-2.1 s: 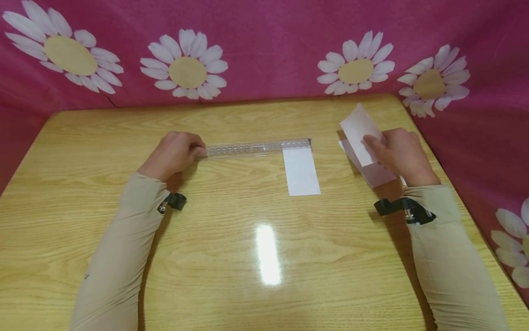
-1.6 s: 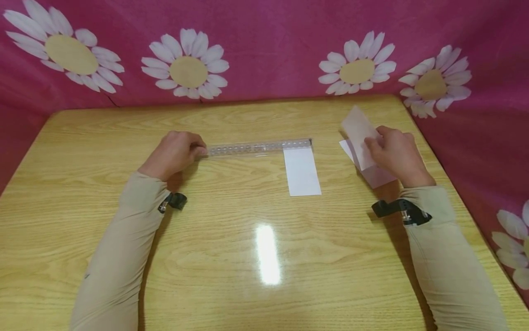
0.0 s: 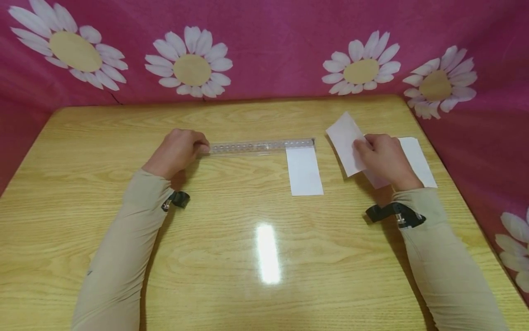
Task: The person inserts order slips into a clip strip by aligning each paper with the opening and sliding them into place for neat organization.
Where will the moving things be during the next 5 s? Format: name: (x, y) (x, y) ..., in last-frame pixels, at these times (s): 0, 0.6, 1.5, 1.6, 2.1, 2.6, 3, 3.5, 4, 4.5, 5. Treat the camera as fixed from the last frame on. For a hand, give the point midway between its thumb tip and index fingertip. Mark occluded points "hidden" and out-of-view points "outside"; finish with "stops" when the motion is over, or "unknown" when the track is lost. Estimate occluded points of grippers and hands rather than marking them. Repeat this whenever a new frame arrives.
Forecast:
white paper order slip: (350, 143) (340, 142) (321, 140) (319, 138) (295, 142) (280, 145) (268, 151) (257, 154) (243, 164) (228, 172) (216, 174)
right hand: (353, 145) (345, 142) (326, 139) (323, 139) (302, 142) (287, 145) (276, 149) (265, 154) (251, 166) (237, 174) (225, 177)

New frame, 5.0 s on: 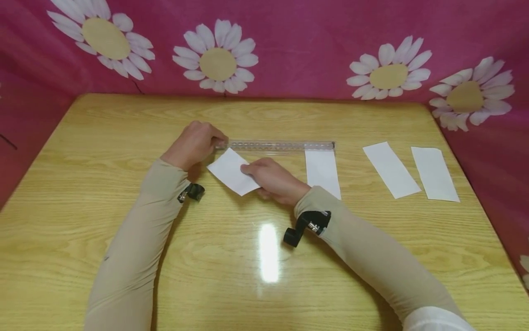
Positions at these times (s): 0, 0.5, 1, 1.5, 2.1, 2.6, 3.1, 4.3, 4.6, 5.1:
white paper order slip: (235, 171) (223, 172) (218, 167) (218, 164) (217, 163) stops
right hand: (244, 174) (233, 174) (227, 169) (225, 166) (223, 161) stops

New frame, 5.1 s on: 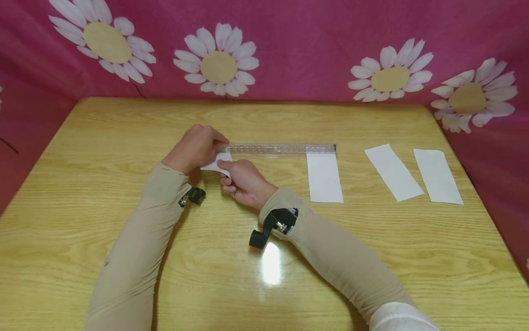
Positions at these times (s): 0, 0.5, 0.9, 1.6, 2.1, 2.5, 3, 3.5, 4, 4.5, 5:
white paper order slip: (216, 164) (218, 162) (220, 162) (223, 161) (227, 160) (230, 160) (233, 158) (236, 159) (239, 159) stops
right hand: (222, 163) (228, 160) (228, 161) (229, 161) (233, 160) (236, 160) (240, 160) (243, 160) (246, 160) (248, 161) (252, 161)

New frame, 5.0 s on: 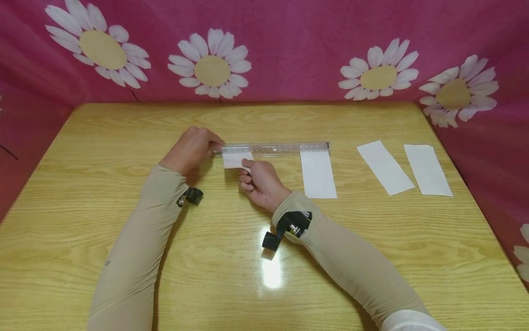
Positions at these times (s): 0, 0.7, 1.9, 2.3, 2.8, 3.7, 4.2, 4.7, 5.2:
white paper order slip: (237, 160) (239, 160) (244, 160) (245, 160) (248, 161) (252, 161) (254, 161) stops
right hand: (247, 161) (249, 161) (254, 161) (255, 161) (258, 161) (262, 161) (264, 161) (266, 161) (269, 160)

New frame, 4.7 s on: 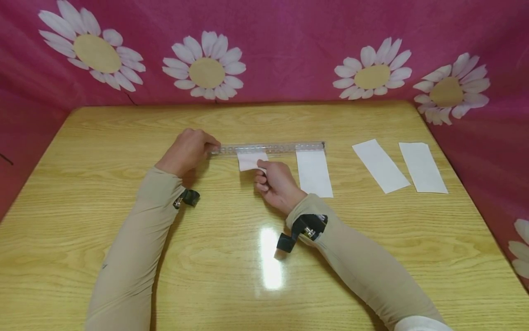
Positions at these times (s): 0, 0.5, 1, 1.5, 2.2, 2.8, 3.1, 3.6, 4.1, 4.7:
white paper order slip: (252, 161) (254, 161) (255, 161) (258, 161) (263, 160) (266, 161) (267, 160) (268, 160) (271, 160) (274, 160)
right hand: (262, 161) (265, 161) (265, 161) (268, 161) (273, 161) (276, 160) (277, 161) (279, 161) (283, 161) (286, 161)

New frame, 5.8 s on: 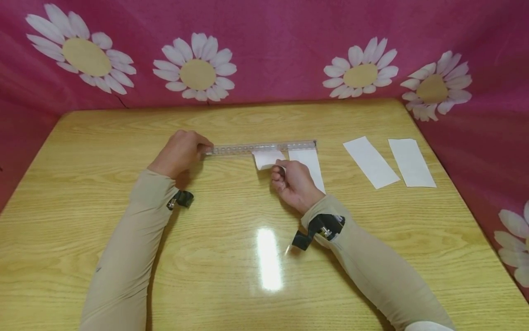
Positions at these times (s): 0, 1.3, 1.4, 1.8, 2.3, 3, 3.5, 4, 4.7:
white paper order slip: (268, 159) (269, 158) (270, 158) (272, 157) (274, 157) (275, 157) (275, 158) (278, 161) (279, 171)
right hand: (282, 160) (280, 160) (281, 160) (283, 159) (286, 159) (287, 159) (288, 156) (303, 159) (333, 137)

